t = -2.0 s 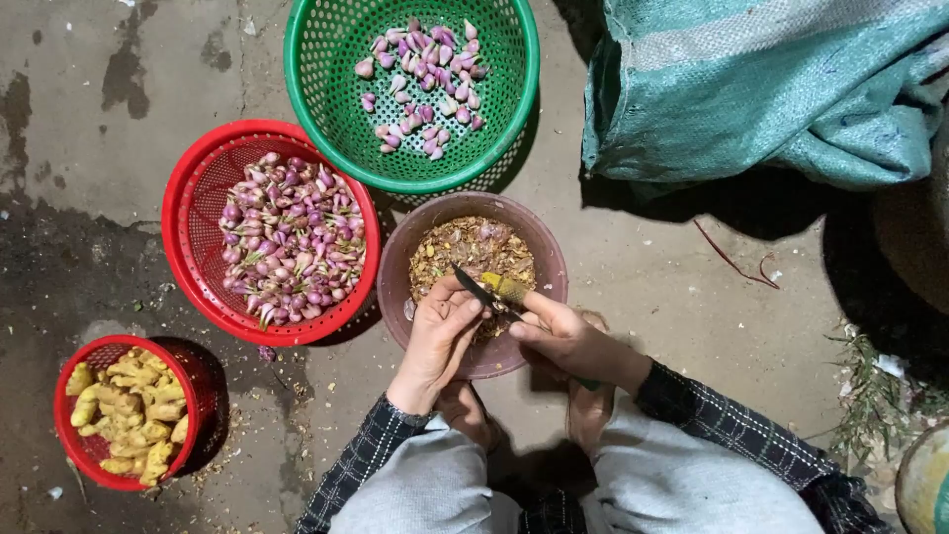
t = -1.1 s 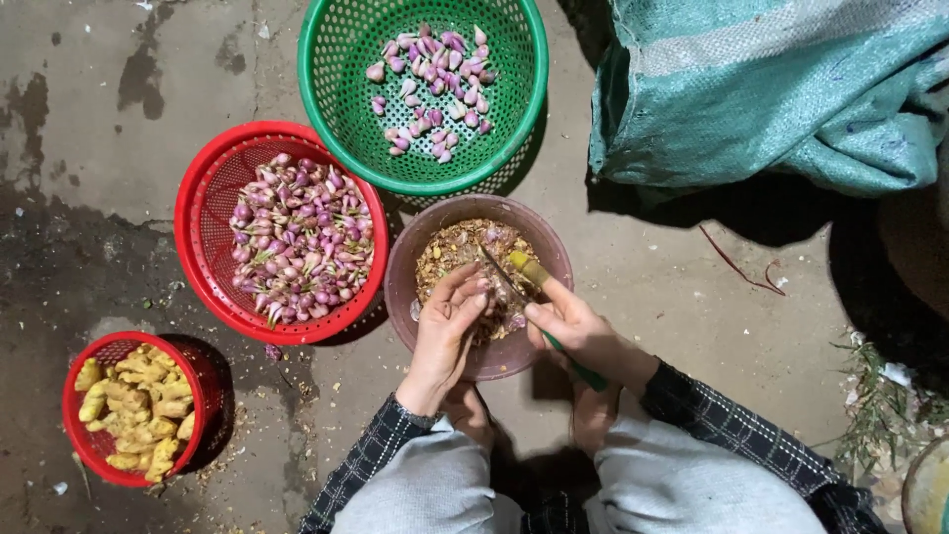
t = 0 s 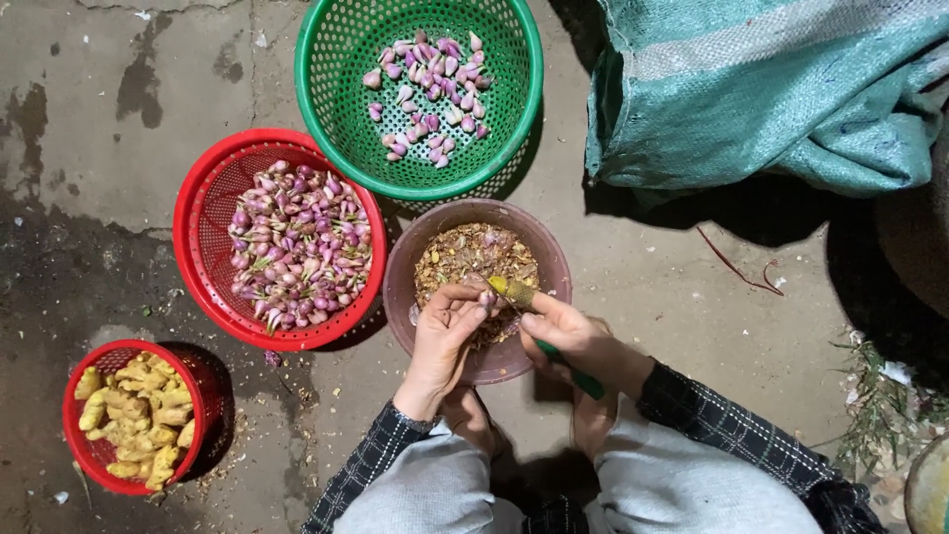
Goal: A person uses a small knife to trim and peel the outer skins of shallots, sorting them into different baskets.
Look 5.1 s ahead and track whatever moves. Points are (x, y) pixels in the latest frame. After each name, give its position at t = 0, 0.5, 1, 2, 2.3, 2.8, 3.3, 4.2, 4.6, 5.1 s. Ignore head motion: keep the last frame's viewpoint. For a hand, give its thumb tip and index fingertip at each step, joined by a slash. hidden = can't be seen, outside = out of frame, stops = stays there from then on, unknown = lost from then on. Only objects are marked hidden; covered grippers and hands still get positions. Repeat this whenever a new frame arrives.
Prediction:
small knife with green handle: (534, 335) (525, 327) (522, 335) (521, 325) (519, 324) (524, 332) (540, 322) (524, 327) (531, 315) (517, 327)
left hand: (484, 310)/(475, 293) (488, 308)/(475, 292) (491, 309)/(478, 295) (485, 306)/(476, 287) (487, 304)/(477, 287) (482, 305)/(476, 283) (483, 315)/(480, 285) (482, 312)/(471, 287) (465, 302)/(466, 277) (472, 301)/(477, 278)
right hand: (527, 316)/(511, 311) (518, 322)/(513, 320) (521, 317)/(509, 311) (520, 310)/(525, 321) (516, 310)/(523, 325) (518, 314)/(529, 331) (532, 297)/(514, 285) (520, 314)/(501, 308) (529, 307)/(519, 316) (511, 333)/(521, 335)

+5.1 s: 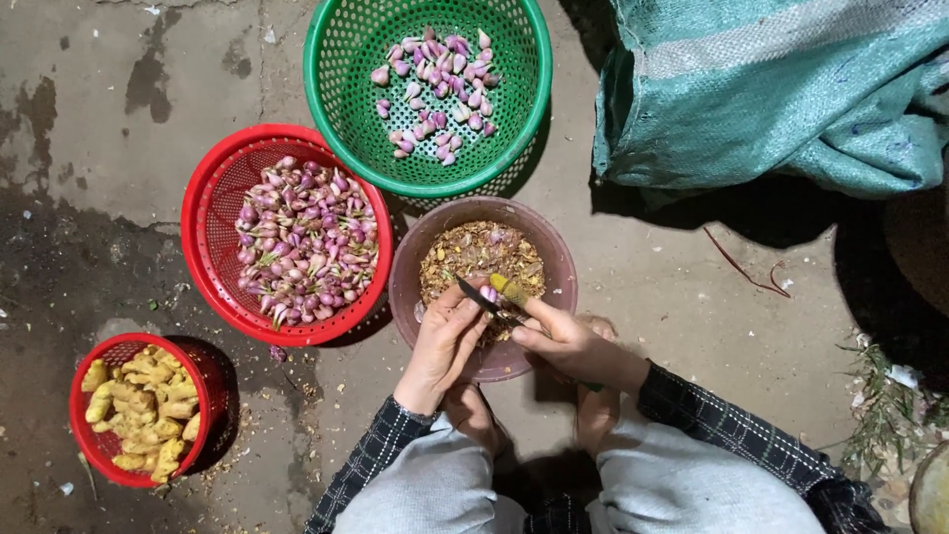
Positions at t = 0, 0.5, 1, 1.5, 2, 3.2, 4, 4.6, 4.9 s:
small knife with green handle: (520, 326) (543, 319) (521, 327) (533, 321) (522, 325) (529, 310) (509, 325) stops
round bright purple shallot: hidden hidden hidden hidden hidden (472, 294) (480, 312) stops
left hand: (476, 300)/(481, 277) (481, 303)/(478, 273) (489, 313)/(478, 297) (475, 240)/(459, 197) (356, 233)/(358, 234) (472, 305)/(455, 263) (465, 306)/(465, 292) (471, 316)/(470, 298) (471, 310)/(470, 281)
right hand: (514, 333)/(525, 335) (540, 296)/(524, 271) (513, 331)/(517, 332) (528, 308)/(522, 293) (523, 313)/(512, 308) (525, 300)/(526, 296) (511, 343)/(491, 310) (508, 333)/(492, 302) (513, 330)/(499, 292)

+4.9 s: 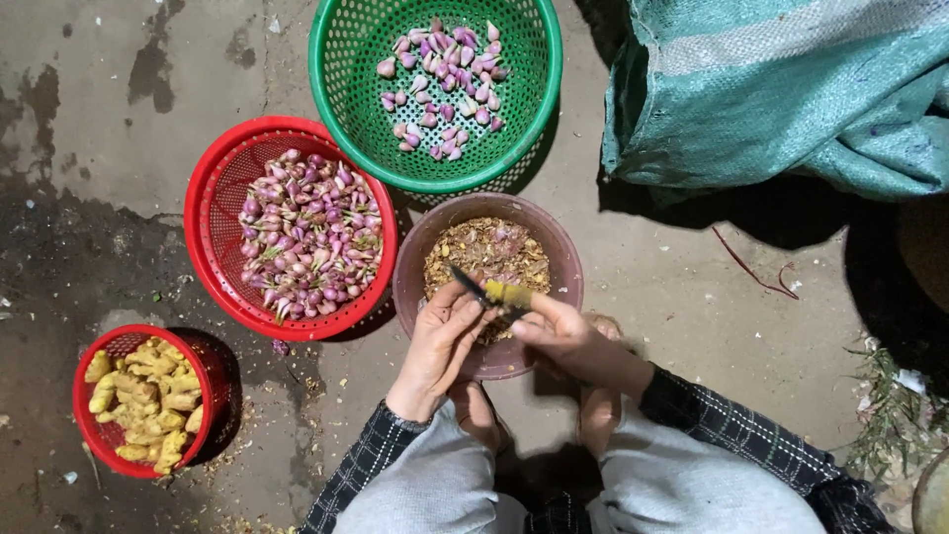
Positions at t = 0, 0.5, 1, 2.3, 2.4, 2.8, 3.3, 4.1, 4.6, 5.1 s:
small knife with green handle: (516, 319) (524, 335) (519, 328) (527, 319) (526, 316) (525, 319) (527, 332) (537, 327) (526, 327) (529, 332)
left hand: (476, 306)/(475, 277) (478, 308)/(472, 275) (487, 317)/(479, 294) (489, 313)/(480, 287) (489, 314)/(481, 288) (490, 313)/(481, 286) (493, 318)/(478, 292) (487, 313)/(480, 289) (495, 318)/(480, 293) (495, 319)/(479, 295)
right hand: (518, 327)/(504, 288) (524, 321)/(527, 323) (518, 319)/(510, 323) (533, 315)/(530, 323) (539, 311)/(532, 319) (534, 315)/(533, 325) (524, 319)/(511, 320) (532, 307)/(526, 312) (527, 315)/(531, 320) (523, 321)/(523, 324)

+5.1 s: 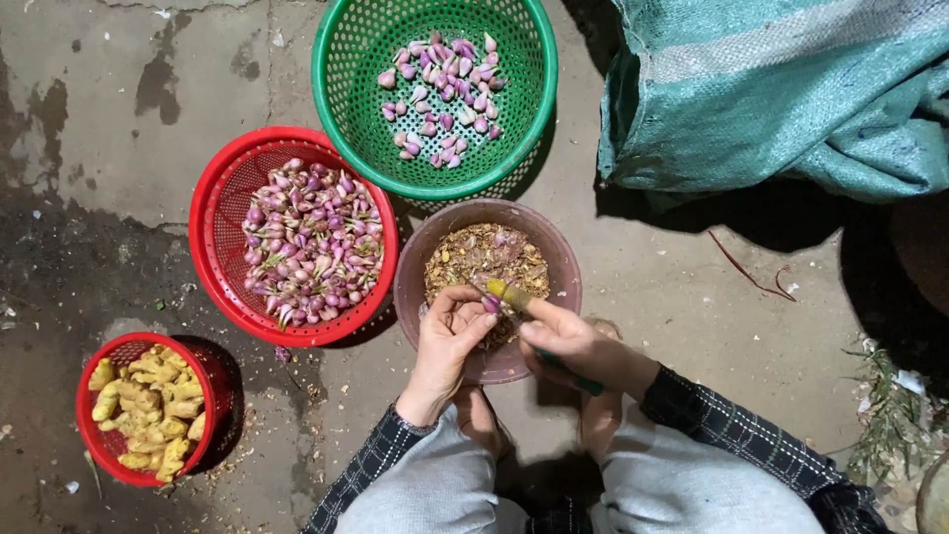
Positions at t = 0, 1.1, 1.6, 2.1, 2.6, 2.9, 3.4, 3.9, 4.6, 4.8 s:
small knife with green handle: (528, 335) (532, 330) (521, 330) (538, 321) (528, 330) (557, 306) (541, 328) (533, 326) (532, 315) (534, 317)
left hand: (494, 322)/(479, 298) (483, 317)/(478, 292) (487, 316)/(478, 292) (482, 316)/(477, 286) (483, 316)/(477, 298) (474, 311)/(464, 296) (352, 218)/(358, 210) (364, 214)/(363, 218) (362, 222)/(361, 219) (359, 230)/(358, 212)
right hand: (522, 324)/(523, 327) (532, 319)/(531, 331) (519, 326)/(526, 338) (539, 311)/(519, 296) (527, 323)/(520, 331) (555, 287)/(543, 288) (532, 313)/(525, 307) (531, 319)/(523, 308) (533, 307)/(524, 294) (537, 315)/(525, 298)

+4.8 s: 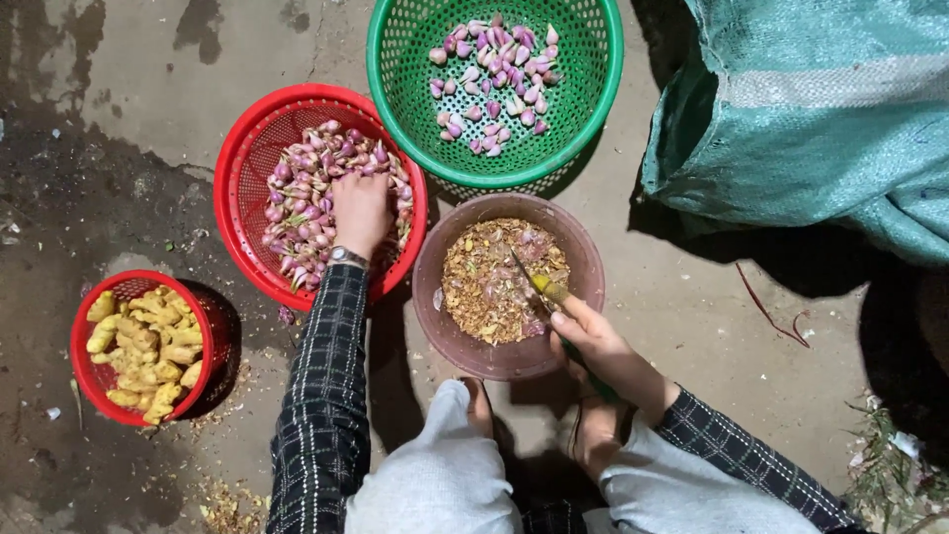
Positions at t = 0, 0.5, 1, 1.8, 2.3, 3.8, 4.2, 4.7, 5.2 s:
small knife with green handle: (555, 316) (540, 316) (531, 339) (562, 339) (543, 330) (543, 319) (540, 324) stops
pink shallot with green sprout: hidden (480, 270) (503, 289) (519, 305) (520, 309) (517, 302) (519, 294) (509, 294) (513, 288)
small pale purple shallot: hidden hidden hidden (504, 317) (487, 314) hidden (486, 306) hidden hidden
left hand: (382, 201)/(383, 183) (460, 273)/(474, 241) (490, 289)/(501, 267) (493, 300)/(509, 288) (516, 337)/(513, 319) (511, 301)/(504, 285) (521, 304)/(511, 283) (505, 298)/(499, 280) (501, 292)/(499, 274)
right hand: (559, 315)/(547, 296) (540, 319)/(537, 320) (525, 354)/(530, 353) (560, 319)/(535, 297) (546, 334)/(551, 337) (536, 332)/(531, 318) (541, 336)/(529, 303) (548, 319)/(537, 312) (542, 329)/(537, 330)

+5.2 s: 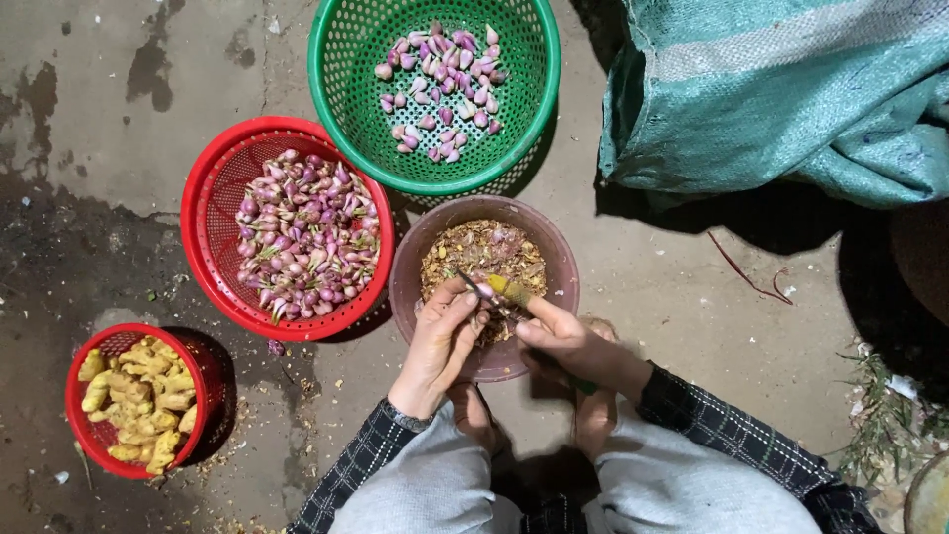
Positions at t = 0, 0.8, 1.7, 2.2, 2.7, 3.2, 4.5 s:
small knife with green handle: (520, 325) (514, 327) (522, 319) (547, 317) (547, 321) (515, 323) (525, 307)
pink shallot with green sprout: (485, 291) (489, 293) (485, 301) (464, 280) hidden hidden hidden
small pale purple shallot: hidden hidden hidden hidden (461, 248) (494, 309) (504, 313)
left hand: (473, 296)/(469, 278) (484, 306)/(477, 282) (475, 301)/(472, 281) (451, 285)/(446, 277) (464, 254)/(438, 198) (484, 330)/(443, 227) (496, 322)/(493, 303)
right hand: (519, 327)/(515, 328) (510, 325)/(522, 323) (523, 323)/(526, 336) (551, 299)/(535, 269) (547, 302)/(533, 272) (514, 335)/(528, 334) (529, 318)/(519, 283)

